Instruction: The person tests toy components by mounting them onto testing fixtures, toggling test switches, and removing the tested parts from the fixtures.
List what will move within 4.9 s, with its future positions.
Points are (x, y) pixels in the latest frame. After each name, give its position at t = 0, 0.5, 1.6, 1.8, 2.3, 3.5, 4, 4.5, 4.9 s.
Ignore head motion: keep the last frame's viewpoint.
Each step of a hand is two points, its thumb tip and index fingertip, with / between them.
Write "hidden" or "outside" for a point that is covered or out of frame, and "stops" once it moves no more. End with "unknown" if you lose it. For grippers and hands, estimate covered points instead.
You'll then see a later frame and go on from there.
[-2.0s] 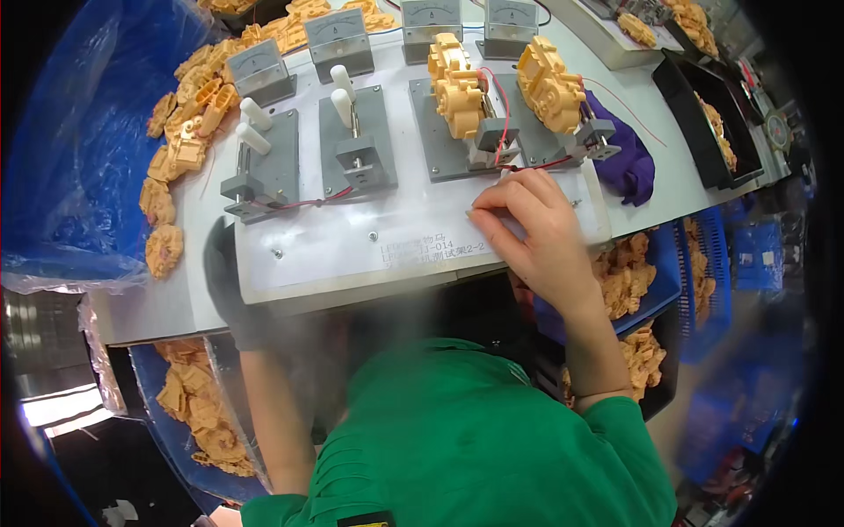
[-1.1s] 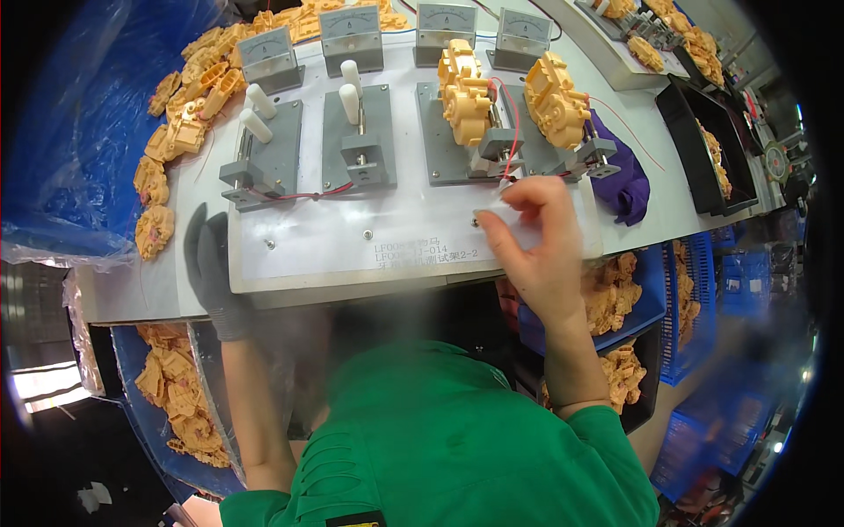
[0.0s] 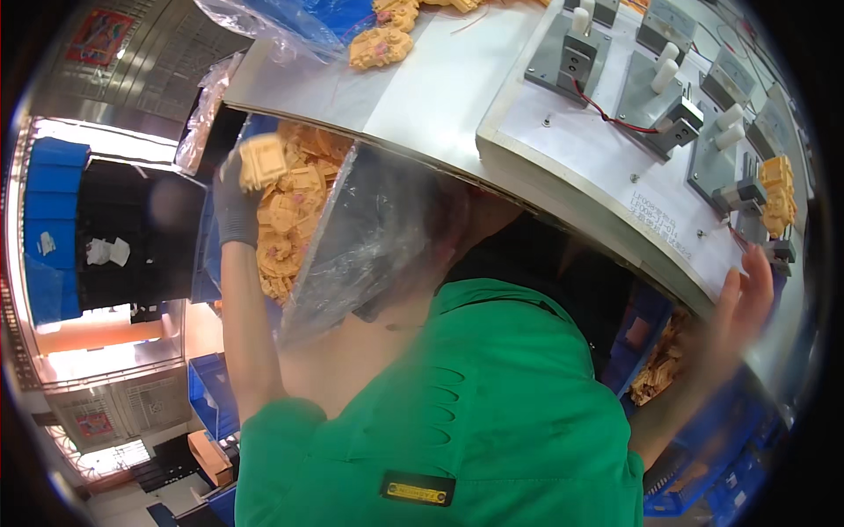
yellow plastic toy gearbox: (777, 195) (777, 195) (777, 195) (777, 195) (777, 195) hidden (251, 164) hidden hidden
yellow plastic toy gearbox: (380, 47) (380, 47) (380, 47) (380, 47) (380, 47) (380, 47) (380, 47) (401, 40) (393, 51)
left hand: (238, 153)/(245, 145) (264, 143)/(245, 141) (443, 99)/(454, 80) (444, 98)/(455, 79) (462, 48)/(456, 8) unknown
right hand: (733, 270)/(752, 245) (738, 310)/(748, 296) (726, 298)/(732, 292) (725, 296)/(731, 292) (727, 294)/(749, 286) (772, 276)/(779, 261) (784, 278)/(794, 263) (769, 290)/(793, 273) (611, 179)/(640, 124)

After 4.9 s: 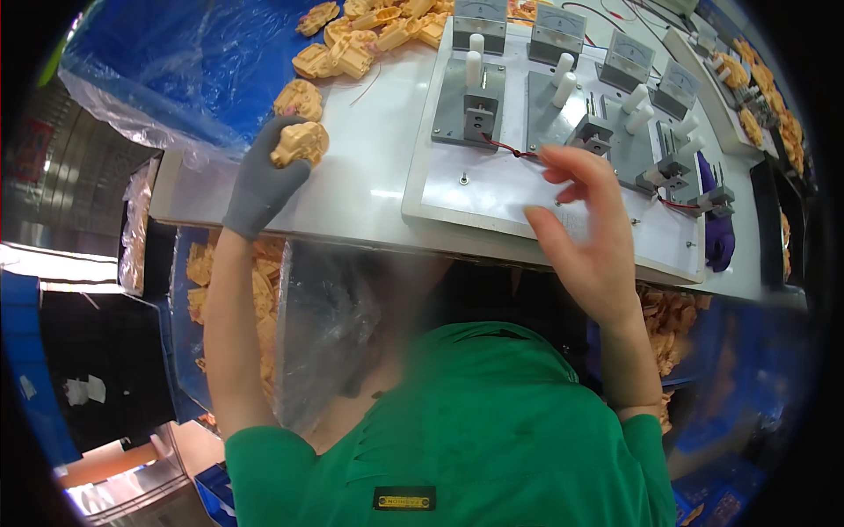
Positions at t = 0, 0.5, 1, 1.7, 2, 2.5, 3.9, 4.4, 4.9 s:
yellow plastic toy gearbox: (301, 142) (357, 66) (409, 31) (476, 73) stops
yellow plastic toy gearbox: hidden hidden hidden hidden hidden (353, 53) (591, 41) (572, 56) (549, 91)
left hand: (306, 159)/(301, 120) (352, 83)/(345, 39) (393, 44)/(407, 12) (461, 102)/(522, 50) (374, 39)/(389, 10) (361, 64)/(337, 43) outside (569, 40)/(555, 40) (555, 76)/(540, 68)
right hand: (537, 214)/(551, 155) (481, 163)/(495, 108) (460, 188)/(466, 131) (459, 199)/(467, 137) (475, 179)/(490, 123) (479, 179)/(492, 127) (560, 192)/(577, 154) (559, 202)/(578, 162) (560, 201)/(581, 160)

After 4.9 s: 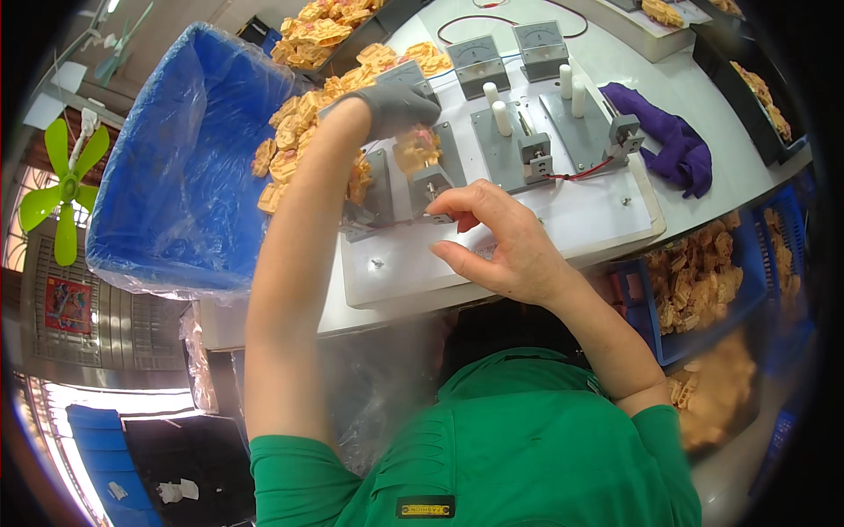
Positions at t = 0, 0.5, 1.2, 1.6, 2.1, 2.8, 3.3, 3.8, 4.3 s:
yellow plastic toy gearbox: (280, 251) (280, 251) (251, 220) (308, 146) (390, 111) (485, 79) (502, 118) (506, 95) (504, 92)
left hand: (430, 123)/(424, 120) (263, 169)/(248, 163) (207, 215)/(247, 195) (279, 160)/(294, 117) (395, 135)/(385, 92) (466, 94)/(493, 91) (502, 122)/(537, 103) (499, 105)/(537, 98) (497, 101)/(532, 89)
right hand: (443, 248)/(438, 207) (465, 222)/(460, 184) (542, 189)/(551, 151) (547, 176)/(557, 141) (539, 187)/(542, 162) (533, 198)/(541, 182) (533, 199)/(543, 177) (534, 200)/(543, 181) (531, 201)/(541, 185)

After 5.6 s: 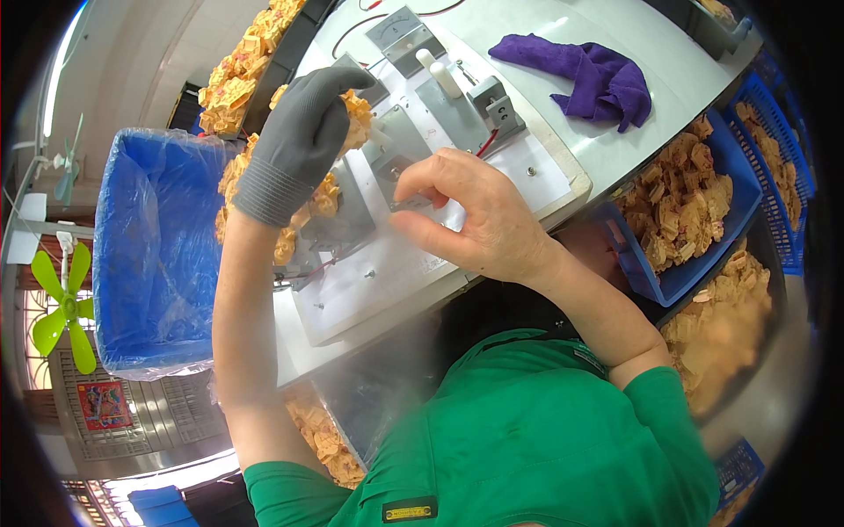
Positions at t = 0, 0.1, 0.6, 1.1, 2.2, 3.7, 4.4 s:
yellow plastic toy gearbox: (353, 121) (359, 123) (364, 135) (381, 137) (365, 135) stops
yellow plastic toy gearbox: hidden hidden hidden hidden (216, 253) (231, 221) (246, 195)
left hand: (337, 110)/(364, 84) (343, 112)/(371, 88) (348, 125)/(377, 104) (350, 131)/(369, 99) (203, 261)/(207, 244) (200, 257)/(199, 168) (261, 229)/(221, 158)
right hand: (405, 223)/(409, 198) (406, 220)/(408, 197) (402, 217)/(408, 197) (412, 203)/(414, 175) (527, 126)/(521, 97) (503, 114)/(500, 99) (513, 111)/(511, 114)

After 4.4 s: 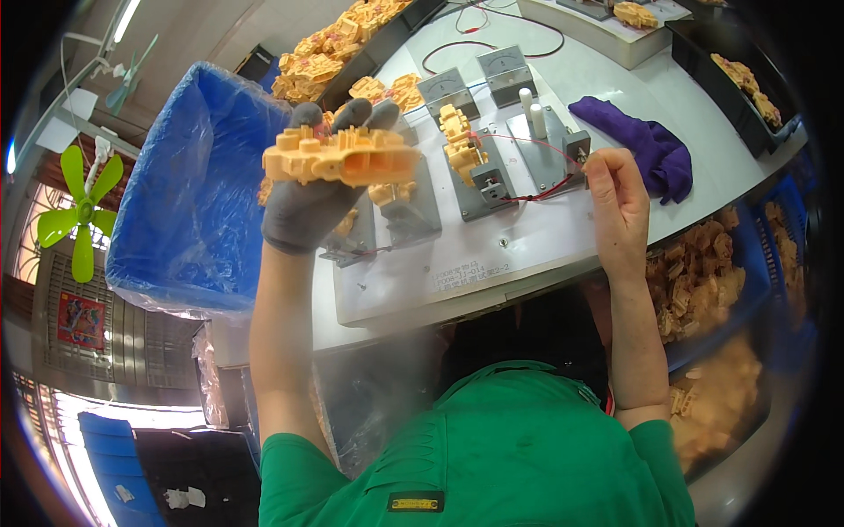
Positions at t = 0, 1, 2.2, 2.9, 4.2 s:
yellow plastic toy gearbox: (340, 158) (542, 124) (538, 113) stops
pile of yellow toy gearboxes: (298, 166) (298, 166) (298, 166) (311, 167) (332, 193)
left hand: (354, 191)/(337, 115) (512, 123)/(559, 82) (283, 221)/(269, 212) (278, 212)/(270, 212) (268, 215)/(274, 213)
right hand: (590, 163)/(585, 165) (589, 160)/(595, 150) (680, 128)/(674, 111) (306, 143)/(305, 118) (274, 170)/(276, 152)

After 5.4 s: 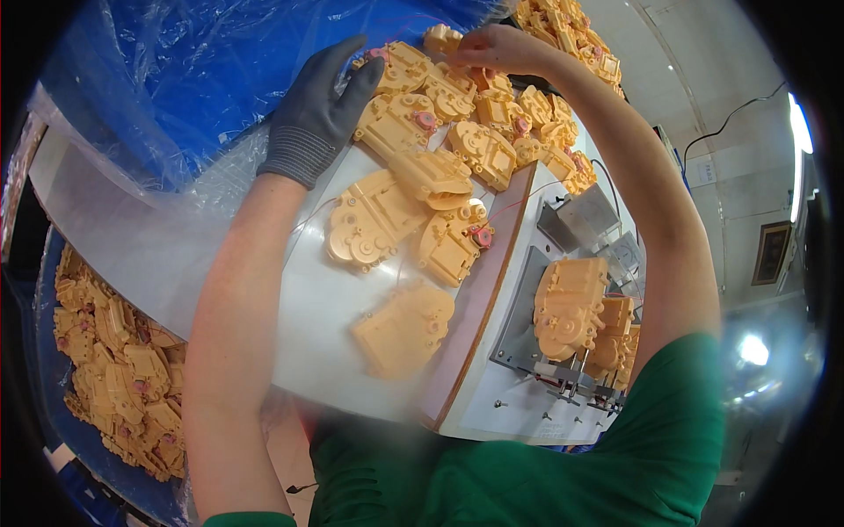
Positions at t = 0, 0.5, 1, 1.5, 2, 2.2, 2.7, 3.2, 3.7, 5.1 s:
pile of yellow toy gearboxes: (422, 152) (408, 169) (469, 195) stops
left hand: (382, 69)/(362, 43) (384, 76)/(369, 54) (302, 33)/(309, 35) (217, 152)/(225, 133) (222, 141)/(223, 118) (230, 123)/(232, 105) (227, 118)/(232, 105) (216, 152)/(227, 128) (233, 165)/(235, 149) (231, 166)/(235, 146)
right hand: (454, 53)/(466, 51) (407, 58)/(415, 37) (729, 382)/(734, 346) (605, 425)/(613, 421) (621, 417)/(620, 412) (628, 415)/(625, 407) (626, 404)/(628, 403) (616, 411)/(623, 404) (626, 407)/(630, 393) (588, 416)/(590, 412)

